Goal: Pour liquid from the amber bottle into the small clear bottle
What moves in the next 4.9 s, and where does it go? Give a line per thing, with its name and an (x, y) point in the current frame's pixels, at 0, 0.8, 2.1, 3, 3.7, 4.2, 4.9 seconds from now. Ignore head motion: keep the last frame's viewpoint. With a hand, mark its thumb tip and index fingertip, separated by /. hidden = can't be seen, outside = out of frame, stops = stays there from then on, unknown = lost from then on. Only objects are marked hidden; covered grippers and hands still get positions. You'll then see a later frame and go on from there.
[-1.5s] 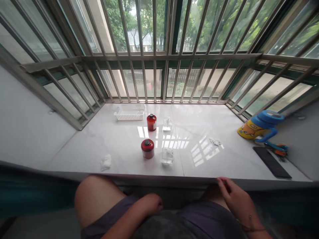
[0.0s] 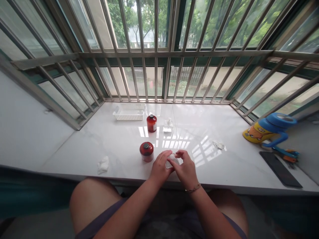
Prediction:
white pump dispenser top: (172, 157) (173, 158) (174, 157) (177, 155) stops
left hand: (174, 165)/(173, 153) (175, 167)/(170, 152) (176, 168)/(170, 152) (177, 167)/(171, 152) (179, 169)/(171, 151) stops
right hand: (170, 158)/(177, 154) (172, 162)/(184, 151) (173, 166)/(185, 152) (176, 159)/(185, 146) (177, 158)/(187, 145) stops

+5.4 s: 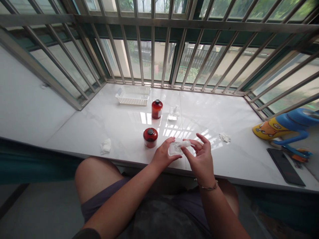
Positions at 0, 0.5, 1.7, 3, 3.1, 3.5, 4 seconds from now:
white pump dispenser top: (185, 144) (190, 143) (244, 142) (233, 142) stops
left hand: (182, 158)/(175, 140) (181, 158)/(175, 140) (180, 157)/(175, 139) (179, 156)/(175, 140) (179, 156)/(176, 140) (178, 166)/(177, 149) (156, 141)/(145, 127)
right hand: (183, 148)/(197, 135) (187, 147)/(201, 135) (239, 139)/(256, 142) (239, 143)/(243, 142) (236, 146)/(242, 143) (195, 159)/(195, 156) (172, 180)/(168, 177)

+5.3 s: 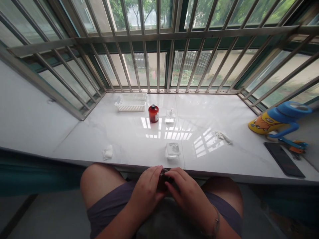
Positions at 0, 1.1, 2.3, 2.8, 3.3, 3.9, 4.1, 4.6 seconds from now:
round amber bottle: (163, 181) (165, 182) (157, 187) (150, 196) (147, 164) (143, 151) (146, 150) (149, 150)
small black bottle cap: (165, 175) (168, 177) (161, 182) (181, 164) (196, 151) (214, 146) stops
left hand: (162, 185)/(164, 168) (163, 189)/(166, 172) (159, 208)/(164, 173) (145, 220)/(160, 189) (150, 172)/(145, 152) (150, 155)/(140, 142) (153, 154)/(144, 142) (155, 155)/(145, 142)
right hand: (170, 184)/(164, 177) (169, 192)/(162, 175) (170, 192)/(160, 194) (169, 198)/(156, 201) (193, 152)/(194, 148) (212, 147)/(213, 147) (206, 148)/(208, 145) (172, 156)/(176, 141)

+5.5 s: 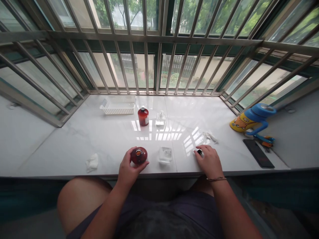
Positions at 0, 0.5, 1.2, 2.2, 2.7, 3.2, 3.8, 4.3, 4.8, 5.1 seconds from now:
small clear square bottle: (165, 156) (165, 156) (166, 156) (167, 158) (167, 158) (169, 158) (171, 157) stops
round amber bottle: (139, 156) (139, 156) (142, 156) (146, 159) (146, 159) (144, 160) (154, 169) (148, 166) stops
left hand: (146, 161)/(136, 148) (146, 160)/(135, 148) (150, 158)/(141, 148) (153, 165)/(144, 150) (153, 165)/(144, 150) (151, 167)/(142, 150) (162, 179)/(152, 155) (154, 173)/(146, 155) stops
right hand: (196, 151)/(196, 148) (199, 149)/(202, 152) (167, 162)/(171, 147) (164, 163)/(173, 152) (164, 163)/(170, 151) (164, 164)/(171, 152) (165, 162)/(174, 148) (167, 158)/(177, 150) (170, 165)/(176, 143) (169, 165)/(170, 146)

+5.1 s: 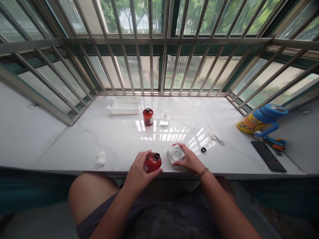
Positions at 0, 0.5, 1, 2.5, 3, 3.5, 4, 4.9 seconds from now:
round amber bottle: (153, 163) (155, 162) (157, 161) (158, 160) (158, 160) (159, 161) (159, 161) (156, 158)
left hand: (159, 169)/(152, 152) (161, 171)/(152, 153) (161, 171)/(158, 152) (164, 171)/(160, 151) (164, 171)/(159, 151) (165, 171)/(159, 151) (165, 172)/(160, 151) (163, 167)/(155, 148)

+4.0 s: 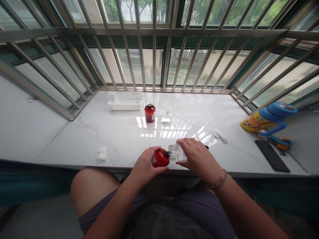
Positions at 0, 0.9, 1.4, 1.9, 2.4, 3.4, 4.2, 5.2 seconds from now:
small clear square bottle: (177, 153) (178, 152) (180, 149) (179, 147) (178, 147) (178, 146) (185, 140) (183, 139)
round amber bottle: (161, 158) (158, 155) (158, 155) (160, 156) (161, 156) (159, 154) (150, 143) (159, 145)
left hand: (167, 169)/(161, 148) (165, 164)/(157, 145) (164, 165)/(157, 144) (166, 165)/(159, 145) (167, 165)/(159, 145) (167, 164)/(158, 145) (157, 153)/(151, 134) (167, 156)/(165, 135)
right hand: (179, 161)/(177, 145) (177, 161)/(177, 142) (176, 158)/(181, 140) (177, 152)/(179, 138) (182, 150)/(178, 138) (178, 150)/(178, 137) (181, 152)/(186, 129) (180, 150)/(180, 128)

